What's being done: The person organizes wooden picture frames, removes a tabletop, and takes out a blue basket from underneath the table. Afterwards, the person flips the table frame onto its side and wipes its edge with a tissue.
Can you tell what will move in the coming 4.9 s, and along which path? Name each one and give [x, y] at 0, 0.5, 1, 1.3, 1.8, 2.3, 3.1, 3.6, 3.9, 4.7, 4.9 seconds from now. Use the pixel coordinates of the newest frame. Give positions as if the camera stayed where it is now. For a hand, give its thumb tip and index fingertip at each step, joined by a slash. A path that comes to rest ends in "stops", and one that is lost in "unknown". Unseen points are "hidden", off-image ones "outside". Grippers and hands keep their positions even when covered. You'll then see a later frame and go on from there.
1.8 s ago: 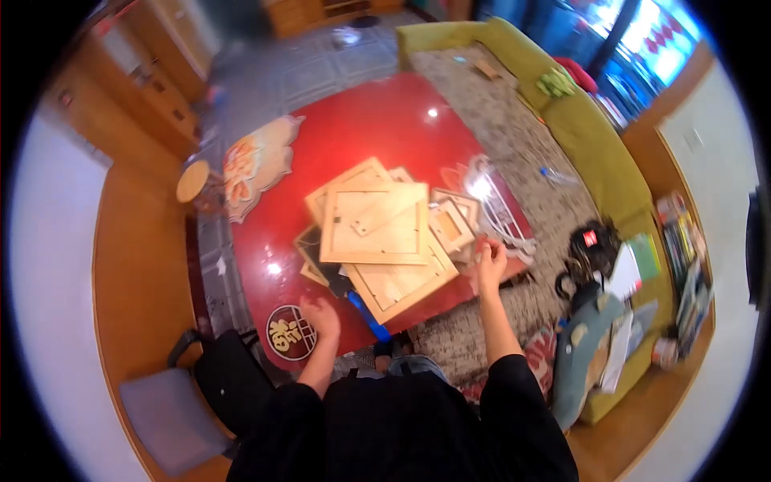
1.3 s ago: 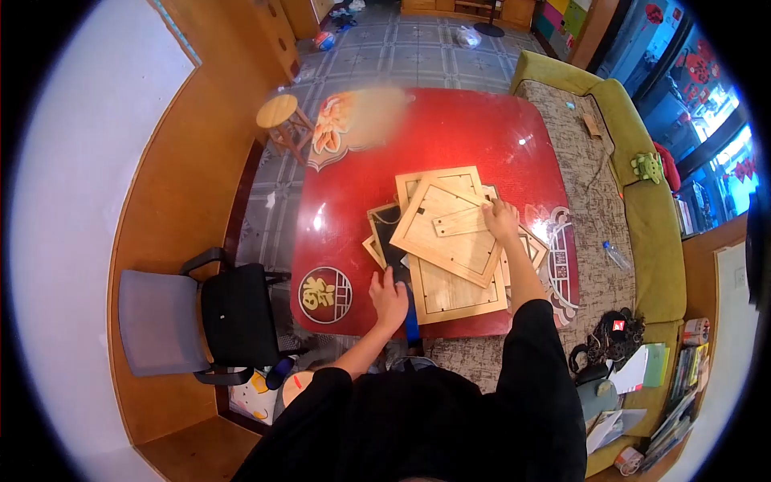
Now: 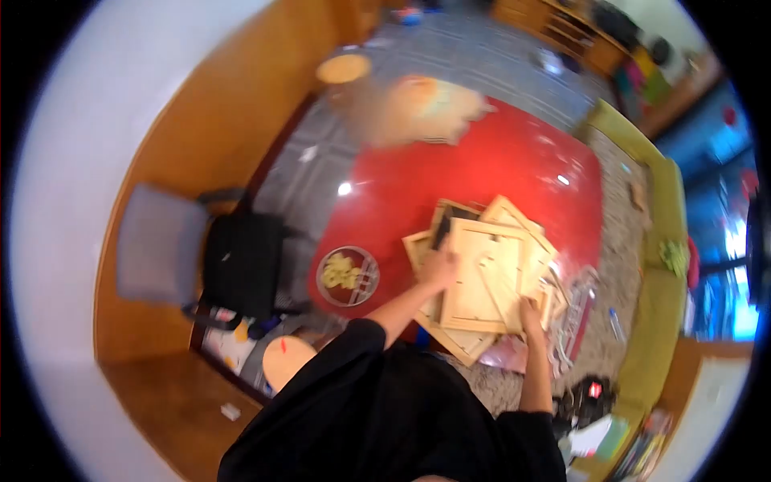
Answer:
stack of light wooden picture frames: [487, 277] [483, 278] [333, 244] [244, 271] [227, 326] [221, 319] [247, 257] [236, 249] stops
stack of black-backed frames with rope hangers: [448, 221] [448, 221] [448, 221] [448, 221] [448, 221] [448, 221] [448, 221] [448, 221] [448, 221] [489, 278] [486, 263]
left hand: [455, 256]/[447, 239] [446, 264]/[439, 269] [276, 261]/[284, 258] [211, 288]/[220, 288] [202, 336]/[211, 335] [197, 325]/[206, 327] [228, 262]/[227, 264] [220, 255]/[220, 258] [245, 238]/[244, 236] [455, 277]/[454, 263] [453, 271]/[449, 257]
right hand: [524, 297]/[522, 298] [521, 302]/[521, 300] [356, 240]/[365, 231] [238, 246]/[245, 236] [208, 265]/[211, 272] [225, 214]/[226, 209] [291, 236]/[289, 227] [256, 223]/[258, 214] [372, 240]/[378, 229] [523, 307]/[529, 307] [521, 282]/[525, 280]

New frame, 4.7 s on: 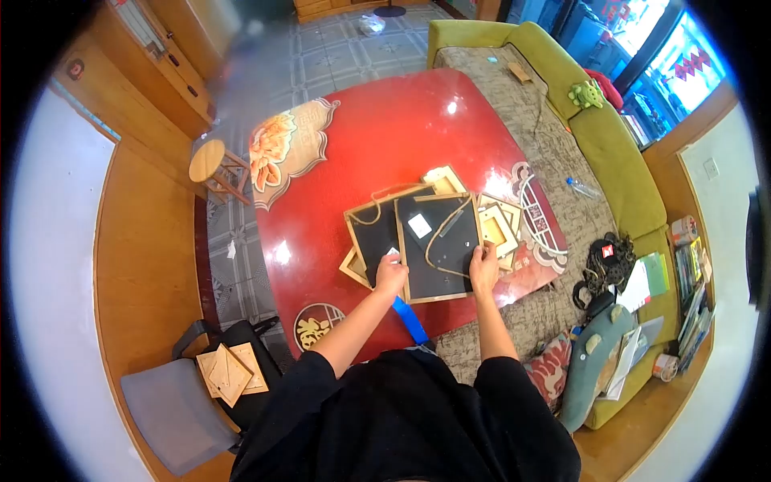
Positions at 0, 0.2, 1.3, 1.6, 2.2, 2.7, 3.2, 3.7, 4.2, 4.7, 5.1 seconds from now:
stack of black-backed frames with rope hangers: [430, 246] [416, 237] [401, 239] [383, 247] [239, 364] [246, 407] [263, 401] [262, 395] [262, 398] [266, 400] [270, 399]
left hand: [403, 267]/[395, 255] [396, 264]/[386, 255] [369, 243]/[357, 254] [343, 264]/[339, 274] [240, 389]/[245, 387] [266, 421]/[266, 422] [275, 416]/[276, 416] [273, 413]/[275, 412] [276, 413]/[277, 414] [279, 416]/[282, 416] [283, 416]/[285, 416]
right hand: [480, 245]/[486, 241] [460, 228]/[464, 222] [431, 210]/[448, 211] [408, 212]/[428, 209] [227, 330]/[233, 317] [226, 393]/[229, 382] [234, 382]/[221, 387] [233, 376]/[223, 384] [228, 375]/[219, 381] [239, 363]/[228, 356] [250, 352]/[250, 343]

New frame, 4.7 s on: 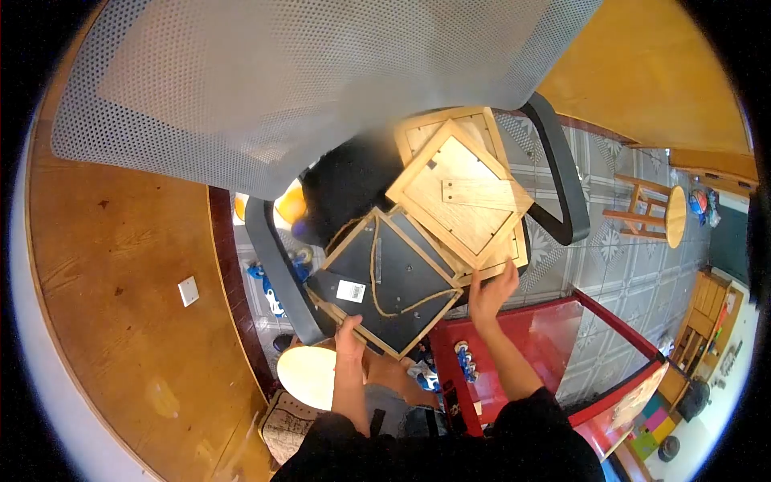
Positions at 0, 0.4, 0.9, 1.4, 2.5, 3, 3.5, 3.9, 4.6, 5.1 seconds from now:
stack of light wooden picture frames: [460, 193] [459, 193] [459, 198] [454, 191] [457, 188] [457, 188] [457, 188] [457, 180] [455, 173] [457, 172]
stack of black-backed frames with rope hangers: [385, 282] [387, 290] [396, 312] [399, 310] [394, 292] [396, 296] [401, 298] [397, 278] [389, 275] [384, 261]
left hand: [358, 319]/[352, 304] [357, 324]/[351, 310] [362, 337]/[355, 317] [370, 342]/[361, 323] [347, 310]/[350, 305] [347, 316]/[355, 311] [363, 326]/[356, 314] [359, 308]/[357, 296] [352, 302]/[352, 295] [348, 288]/[347, 282]
right hand: [478, 272]/[500, 258] [481, 271]/[493, 273] [494, 269]/[506, 265] [497, 261]/[510, 256] [453, 301]/[447, 308] [455, 313]/[450, 315] [493, 274]/[494, 283] [501, 210]/[513, 218] [503, 196]/[515, 203] [503, 192]/[516, 199]

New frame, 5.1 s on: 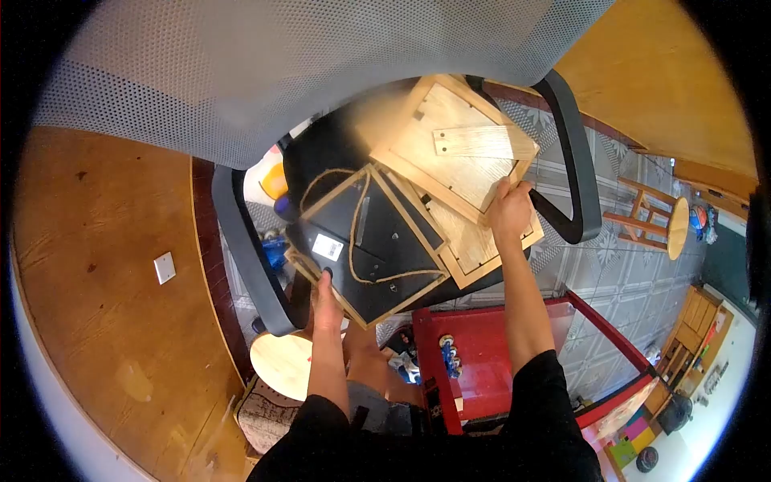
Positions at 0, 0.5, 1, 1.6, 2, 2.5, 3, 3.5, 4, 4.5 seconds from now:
stack of light wooden picture frames: [454, 153] [452, 155] [448, 156] [587, 188] stops
stack of black-backed frames with rope hangers: [367, 246] [370, 240] [369, 238] [453, 205] stops
office chair with gray mesh back: [335, 142] [335, 142] [335, 142] [335, 142] [360, 115] [478, 126] [537, 114] [534, 106] [583, 115] [678, 257]
left hand: [324, 274]/[325, 267] [330, 271]/[329, 268] [334, 276]/[331, 277] [311, 327]/[296, 320] [273, 266]/[258, 256] [380, 209]/[360, 189] [447, 174]/[424, 154] [453, 180]/[424, 165] [480, 182]/[445, 170] [602, 327]/[618, 316]
right hand: [506, 178]/[519, 189] [497, 185]/[511, 195] [499, 209]/[510, 219] [525, 350]/[527, 349] [578, 218]/[599, 207] [611, 271]/[628, 271] [635, 248]/[650, 248] [627, 278]/[640, 290] [539, 463]/[542, 460] outside

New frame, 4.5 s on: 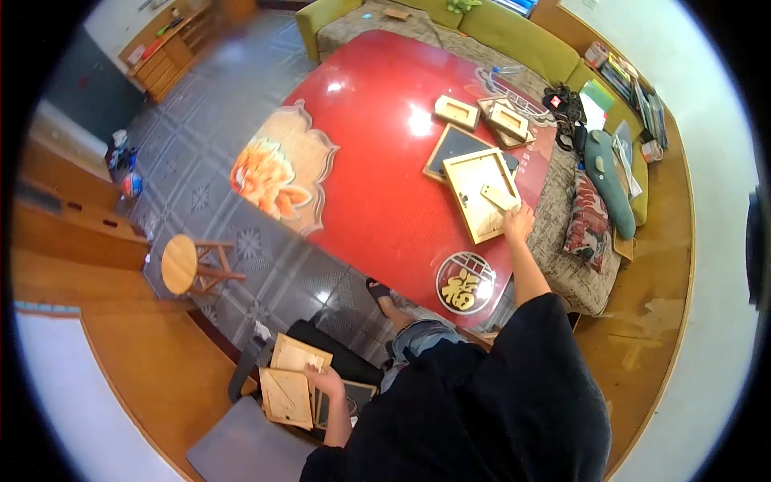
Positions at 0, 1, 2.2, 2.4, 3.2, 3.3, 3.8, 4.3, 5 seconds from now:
deep wooden frame with stand: [483, 194] [450, 212] [415, 185] [422, 187] [428, 178] [426, 173] [448, 162] [473, 158] [444, 175]
black-backed frame with rope hanger: [458, 149] [458, 149] [458, 149] [458, 149] [458, 149] [458, 149] [490, 178] [503, 179] [478, 205]
medal with blue ribbon: [503, 255] [503, 265] [572, 326] [560, 328] [522, 155] [505, 145] [498, 156] [518, 157] [493, 182]
left hand: [324, 367]/[308, 363] [429, 199]/[425, 204] [394, 176]/[392, 180] [399, 177]/[399, 181] [403, 168]/[404, 172] [400, 163]/[400, 168] [425, 152]/[423, 159] [455, 150]/[446, 150] [427, 146]/[414, 156]
right hand: [509, 210]/[521, 203] [465, 247]/[472, 256] [597, 322]/[589, 333] [571, 338]/[592, 338] [543, 164]/[536, 165] [527, 152]/[519, 153] [504, 157]/[507, 171] [509, 169]/[517, 186] [476, 187]/[475, 215]

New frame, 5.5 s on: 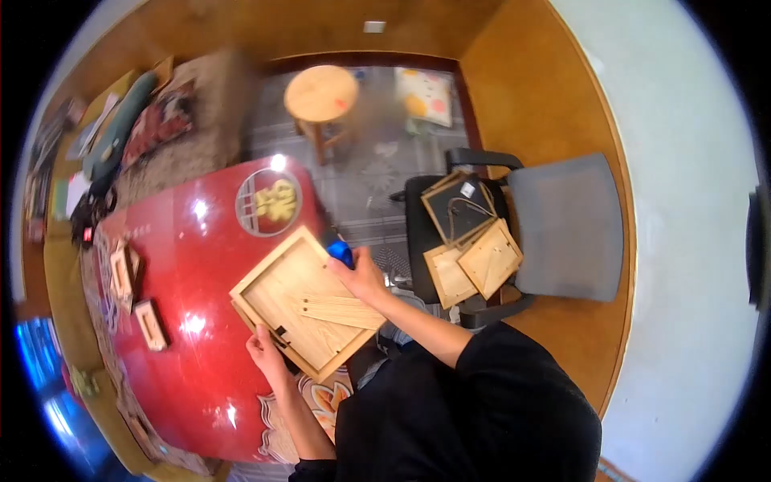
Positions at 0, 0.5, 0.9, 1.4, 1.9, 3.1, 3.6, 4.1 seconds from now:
deep wooden frame with stand: [308, 304] [474, 244] [499, 247] [495, 249] [479, 251] stops
black-backed frame with rope hanger: [329, 240] [441, 233] [498, 229] hidden hidden hidden hidden hidden
medal with blue ribbon: [341, 253] [501, 243] [517, 231] [513, 230] [506, 234] hidden hidden hidden
left hand: [258, 327]/[264, 332] [443, 233]/[428, 236] [469, 257]/[459, 265] [477, 264]/[460, 268] [382, 260]/[372, 249] [154, 329]/[134, 355] [153, 331]/[142, 347] [152, 332]/[144, 347]
right hand: [330, 263]/[354, 257] [490, 244]/[487, 252] [508, 236]/[513, 239] [507, 236]/[508, 237] [453, 224]/[454, 221] [109, 277]/[110, 264] [118, 273]/[126, 257] [117, 278]/[127, 268]

